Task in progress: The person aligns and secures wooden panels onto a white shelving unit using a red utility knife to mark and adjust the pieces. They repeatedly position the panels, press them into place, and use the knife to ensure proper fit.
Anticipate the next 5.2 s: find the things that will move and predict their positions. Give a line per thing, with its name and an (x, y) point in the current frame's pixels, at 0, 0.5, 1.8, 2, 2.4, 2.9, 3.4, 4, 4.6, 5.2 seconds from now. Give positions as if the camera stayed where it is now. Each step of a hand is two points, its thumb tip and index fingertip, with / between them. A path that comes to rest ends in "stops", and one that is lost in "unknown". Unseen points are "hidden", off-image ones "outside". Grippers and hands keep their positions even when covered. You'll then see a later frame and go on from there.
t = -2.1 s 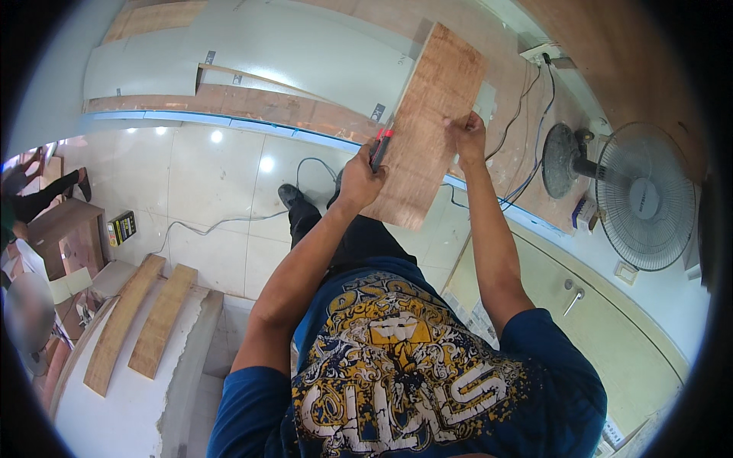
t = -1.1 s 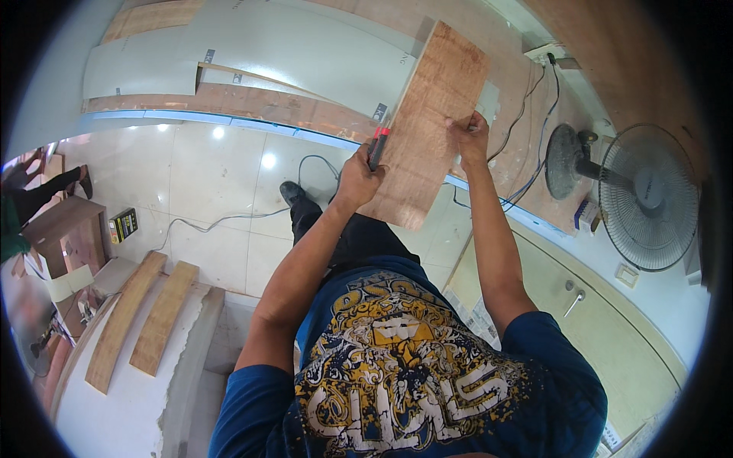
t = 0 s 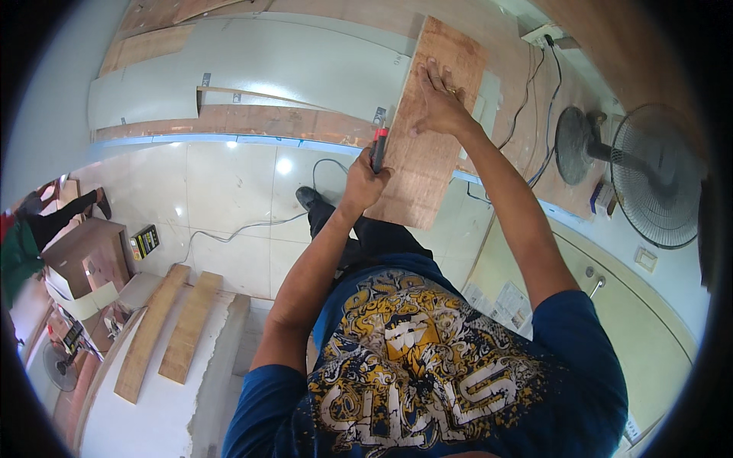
red and black utility knife: (379, 149) (384, 100) (400, 91) (389, 118) (389, 87) (404, 73) (407, 73) (385, 85) (403, 73) (402, 80)
left hand: (389, 171)/(378, 158) (390, 115)/(373, 96) (410, 111)/(401, 92) (389, 136)/(384, 114) (391, 102)/(384, 76) (415, 75)/(400, 72) (418, 76)/(404, 73) (386, 104)/(380, 78) (415, 84)/(398, 70) (413, 92)/(403, 79)

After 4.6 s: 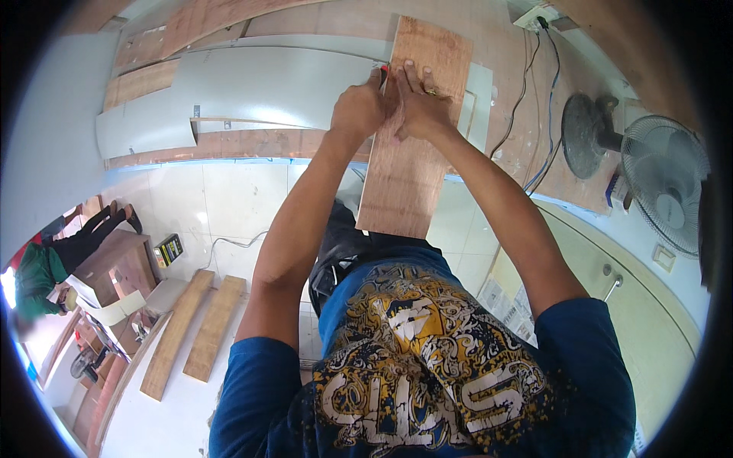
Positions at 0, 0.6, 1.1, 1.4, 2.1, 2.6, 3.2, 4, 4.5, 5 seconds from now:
wide plywood panel: (416, 124) (415, 125) (413, 123) (425, 122) (465, 113) (465, 114) (433, 118) (422, 118) (422, 117) (417, 122)
red and black utility knife: (381, 79) (380, 87) (333, 143) (377, 163) (409, 149) (336, 112) (362, 175) stops
left hand: (394, 89)/(377, 75) (391, 98)/(382, 85) (339, 156)/(330, 150) (391, 172)/(382, 159) (422, 160)/(416, 155) (342, 121)/(332, 112) (380, 189)/(372, 182) stops
right hand: (401, 138)/(400, 69) (403, 135)/(399, 65) (400, 131)/(398, 65) (431, 128)/(464, 106) (469, 119)/(494, 109) (485, 106)/(487, 108) (457, 104)/(458, 109) (450, 105)/(453, 109) (450, 107)/(462, 112) (395, 145)/(402, 78)

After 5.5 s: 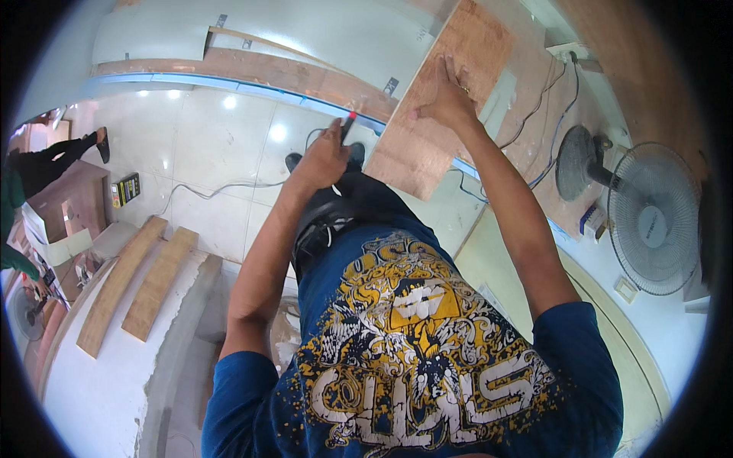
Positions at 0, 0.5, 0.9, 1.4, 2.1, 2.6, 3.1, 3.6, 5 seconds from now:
red and black utility knife: (345, 129) (405, 83) (409, 81) (378, 103) (402, 95) (384, 103) (402, 99) (363, 102) (395, 98)
left hand: (346, 143)/(339, 121) (414, 102)/(402, 79) (411, 101)/(404, 83) (371, 122)/(370, 93) (412, 114)/(400, 92) (377, 133)/(377, 99) (406, 118)/(400, 93) (356, 125)/(356, 89) (393, 106)/(395, 84)

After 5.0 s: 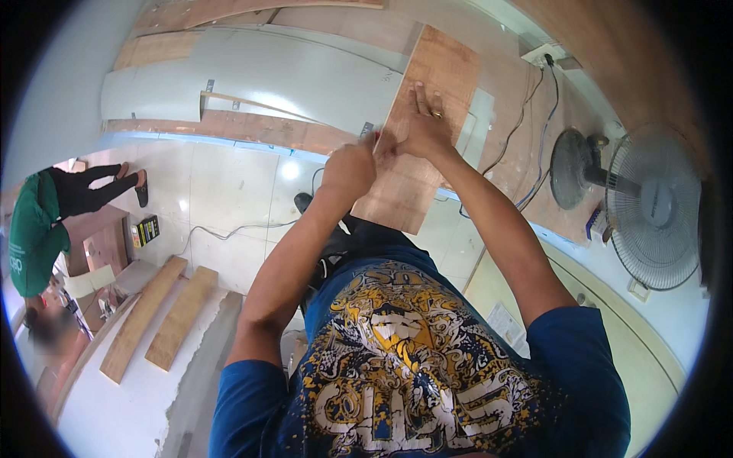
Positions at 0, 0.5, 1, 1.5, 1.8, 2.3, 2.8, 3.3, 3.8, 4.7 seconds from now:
wide plywood panel: (420, 127) (418, 127) (420, 130) (421, 130) (439, 136) (480, 161) stops
red and black utility knife: (372, 142) (395, 90) (389, 106) (337, 152) (329, 144) (332, 124) (327, 122) (210, 80) (95, 80) hidden
white laminate sheet: (321, 78) (321, 78) (321, 78) (321, 78) (321, 78) (321, 78) (320, 77) (267, 38) outside (270, 8)
left hand: (371, 150)/(371, 128) (404, 102)/(389, 87) (397, 129)/(393, 107) (345, 170)/(334, 161) (342, 157)/(333, 157) (351, 122)/(345, 125) (348, 119)/(343, 120) (243, 68)/(226, 69) (113, 55)/(107, 50) outside
right hand: (397, 152)/(414, 90) (398, 156)/(413, 91) (397, 155)/(411, 93) (393, 149)/(412, 89) (407, 132)/(413, 110) (446, 134)/(461, 108) (392, 104)/(407, 74) (335, 6)/outside unknown

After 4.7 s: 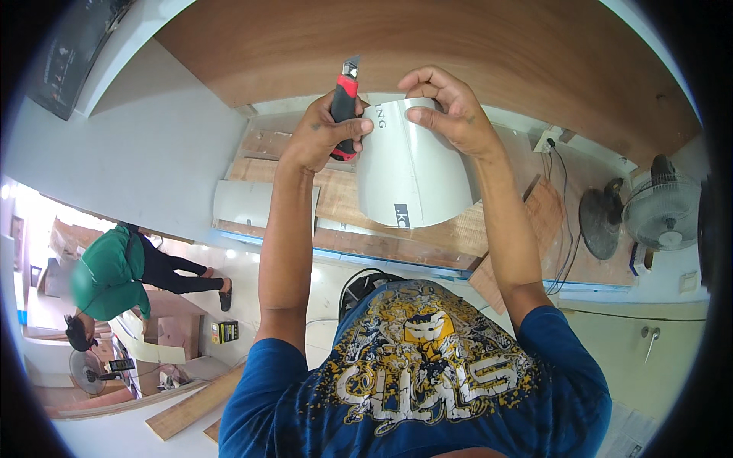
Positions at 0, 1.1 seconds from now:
red and black utility knife: (344, 108) (397, 207)
white laminate sheet: (387, 158) (377, 209)
left hand: (375, 124)/(359, 111) (401, 212)/(396, 201)
right hand: (410, 117)/(402, 87) (438, 217)/(442, 205)

